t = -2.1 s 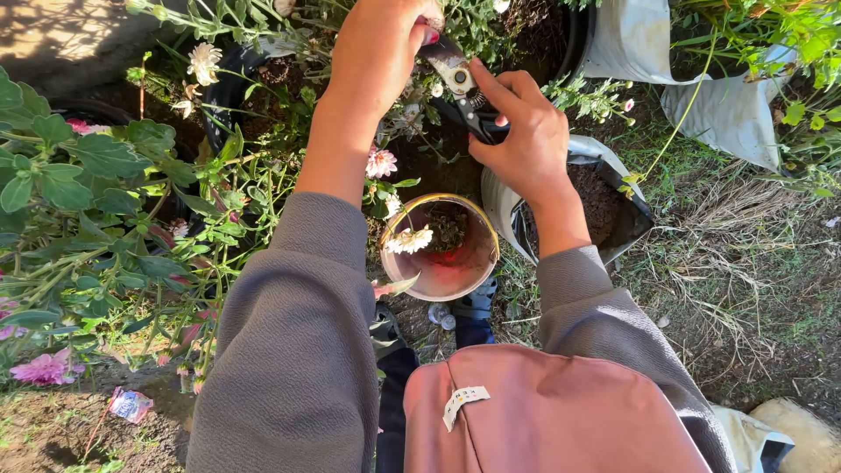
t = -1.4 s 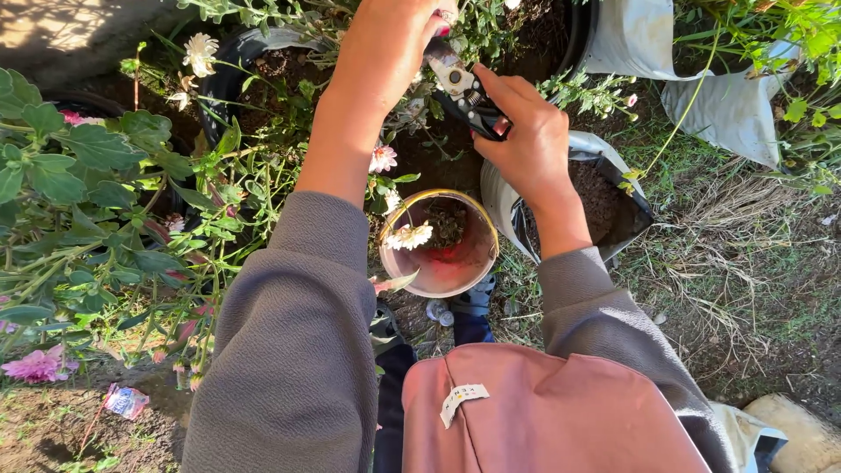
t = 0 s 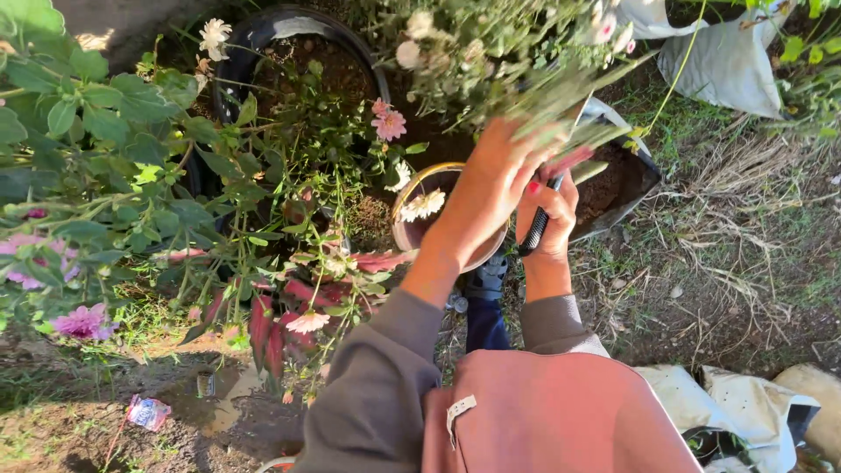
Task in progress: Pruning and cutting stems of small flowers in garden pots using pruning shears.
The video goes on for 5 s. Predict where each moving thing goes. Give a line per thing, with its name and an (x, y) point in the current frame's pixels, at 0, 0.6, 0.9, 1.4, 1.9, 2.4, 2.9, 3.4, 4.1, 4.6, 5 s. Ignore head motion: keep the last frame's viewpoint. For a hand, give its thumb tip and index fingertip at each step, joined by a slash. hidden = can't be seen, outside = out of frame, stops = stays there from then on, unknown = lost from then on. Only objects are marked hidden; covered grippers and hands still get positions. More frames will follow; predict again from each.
black-handled pruning shears: (549, 197) (513, 248) (506, 262) (494, 263) (486, 219) (470, 216) (433, 213) (486, 222) (468, 246) (456, 162) (523, 165)
small bucket with yellow handle: (444, 217) (444, 217) (460, 229) (454, 231) (438, 197) (413, 196) (344, 238) stops
left hand: (551, 158)/(562, 148) (467, 257)/(468, 249) (448, 238)/(452, 233) (421, 243)/(386, 230) (413, 218)/(377, 203) (417, 207)/(379, 195) (363, 188)/(342, 157) (395, 140)/(377, 106) (406, 134)/(407, 112) (427, 150)/(417, 109) (433, 125)/(439, 106)
right hand: (539, 189)/(541, 140) (500, 266)/(508, 230) (497, 271)/(507, 238) (480, 269)/(499, 246) (470, 223)/(494, 193) (447, 243)/(480, 207) (405, 253)/(434, 191) (467, 269)/(463, 177) (443, 271)/(460, 204) (436, 190)/(428, 115) (507, 185)/(494, 140)

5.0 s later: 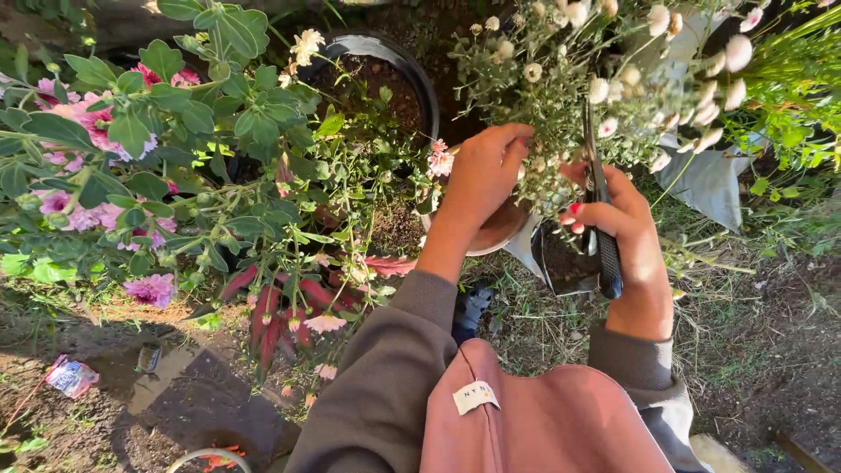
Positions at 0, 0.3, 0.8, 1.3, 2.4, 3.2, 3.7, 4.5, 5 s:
black-handled pruning shears: (598, 197) (594, 223) (634, 145) (612, 107) (596, 176) (597, 174) (559, 167) (554, 160) (553, 146)
left hand: (520, 141)/(529, 127) (513, 166)/(535, 136) (530, 155)/(527, 138) (527, 137)/(522, 128) (515, 162)/(526, 134) (523, 140)/(520, 131) (504, 142)/(507, 121) (499, 120)/(504, 109) (489, 105)/(494, 96)
right hand: (583, 209)/(572, 170) (578, 232)/(575, 185) (620, 160)/(600, 81) (600, 121)/(568, 51) (592, 215)/(595, 137) (594, 213)/(597, 148) (573, 213)/(566, 146) (566, 204)/(559, 136) (559, 197)/(565, 122)

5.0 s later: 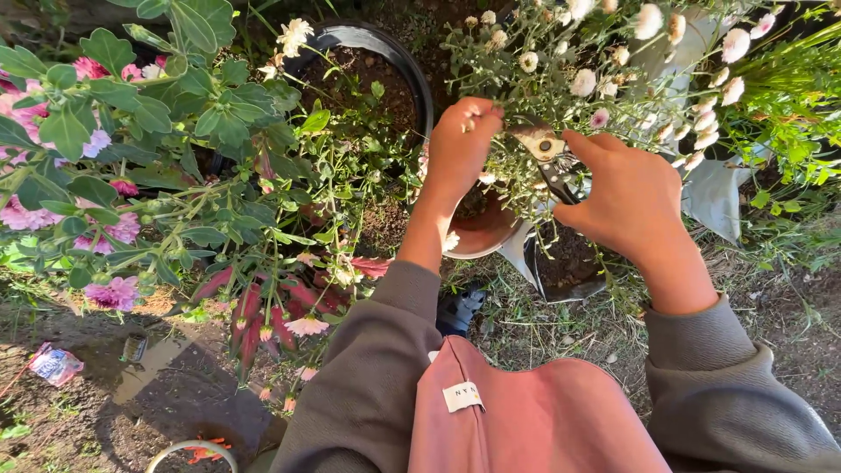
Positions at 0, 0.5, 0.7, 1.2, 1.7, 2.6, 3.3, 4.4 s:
black-handled pruning shears: (555, 158) (545, 164) (546, 163) (578, 160) (575, 153) (562, 144) (579, 134) hidden
left hand: (490, 113)/(496, 105) (503, 123)/(500, 120) (505, 124)/(502, 117) (539, 110)/(548, 100) (544, 105)/(545, 103) (536, 78)/(522, 82) (449, 25)/(464, 22) (471, 202)/(476, 196)
right hand: (559, 209)/(568, 134) (562, 211)/(558, 141) (566, 204)/(557, 142) (564, 206)/(588, 139) (563, 198)/(588, 135) (560, 188)/(579, 125) (561, 184)/(589, 116) unknown

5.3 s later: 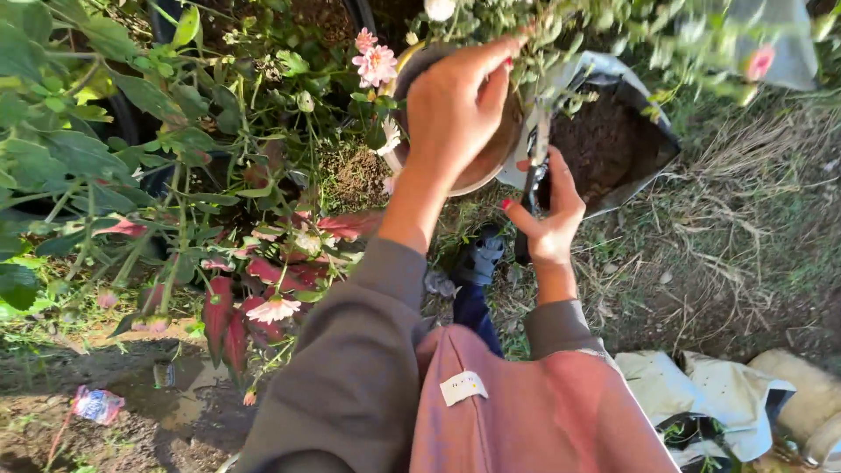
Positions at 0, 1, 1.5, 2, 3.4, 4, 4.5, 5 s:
black-handled pruning shears: (536, 177) (559, 147) (558, 156) (560, 159) (538, 145) (543, 141) (527, 158) (526, 172)
left hand: (503, 63)/(512, 42) (500, 74)/(513, 72) (515, 79)/(521, 85) (508, 57)/(499, 71) (481, 61)/(470, 80) (484, 61)/(470, 79) (471, 67)/(467, 84) (465, 105)/(465, 123)
right hand: (510, 203)/(539, 146) (534, 172)/(549, 98) (533, 181)/(549, 103) (534, 185)/(549, 106) (534, 162)/(510, 129) (528, 157)/(517, 121) (517, 171)/(503, 124) (520, 178)/(505, 148)

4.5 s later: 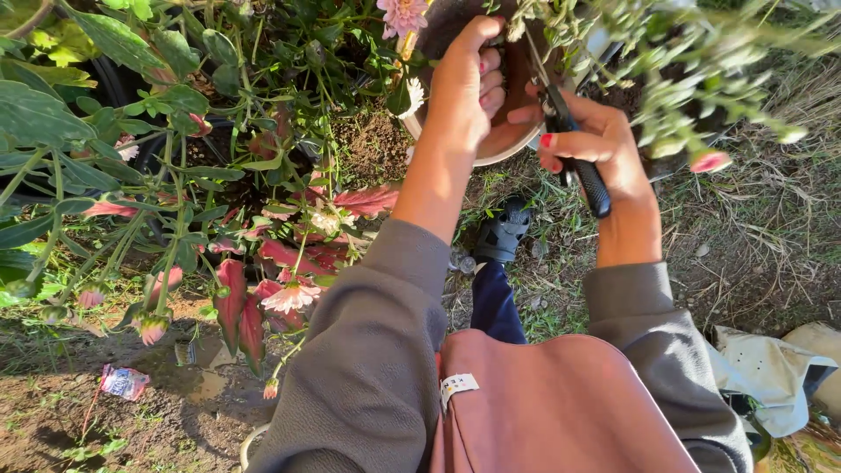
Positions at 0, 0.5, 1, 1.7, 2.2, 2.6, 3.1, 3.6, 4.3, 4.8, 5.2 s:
black-handled pruning shears: (561, 125) (560, 141) (564, 147) (577, 123) (583, 125) (578, 128) (569, 124) (582, 143) (492, 103) (484, 78) (506, 116)
left hand: (493, 22)/(490, 42) (488, 68)/(489, 89) (508, 33)/(513, 23) outside/(545, 3) (532, 10)/(533, 2) (520, 35)/(513, 24) (517, 47)/(514, 41) (521, 27)/(525, 33) (446, 9)/(440, 1) (436, 14)/(439, 10) (465, 52)/(461, 52)
right hand: (548, 141)/(533, 87) (552, 148)/(535, 115) (560, 161)/(538, 128) (576, 145)/(554, 97) (580, 148)/(555, 91) (563, 147)/(549, 94) (550, 148)/(548, 89) (566, 156)/(553, 101) (496, 115)/(472, 107) (472, 87)/(455, 58) (496, 130)/(481, 93)

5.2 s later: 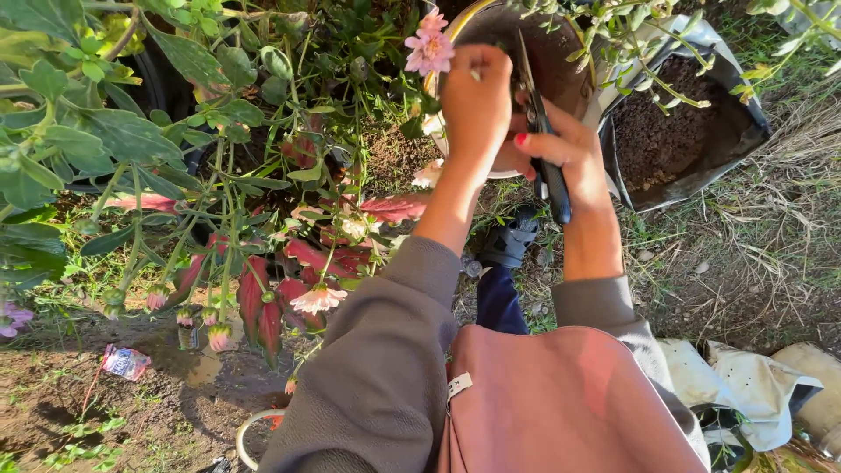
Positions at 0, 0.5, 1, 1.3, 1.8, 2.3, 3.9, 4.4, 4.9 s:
black-handled pruning shears: (539, 125) (580, 161) (586, 183) (594, 172) (580, 159) (583, 124) (585, 135) (562, 96) (563, 60)
left hand: (500, 57)/(495, 57) (542, 76)/(531, 74) (589, 61)/(601, 31) (595, 27)/outside outside outside outside unknown
right hand: (530, 138)/(515, 99) (564, 165)/(566, 126) (565, 192)/(571, 118) (576, 190)/(563, 111) (592, 228)/(539, 129) (555, 145)/(574, 64) (553, 163)/(587, 80) (519, 140)/(583, 64) (498, 86)/(599, 30)

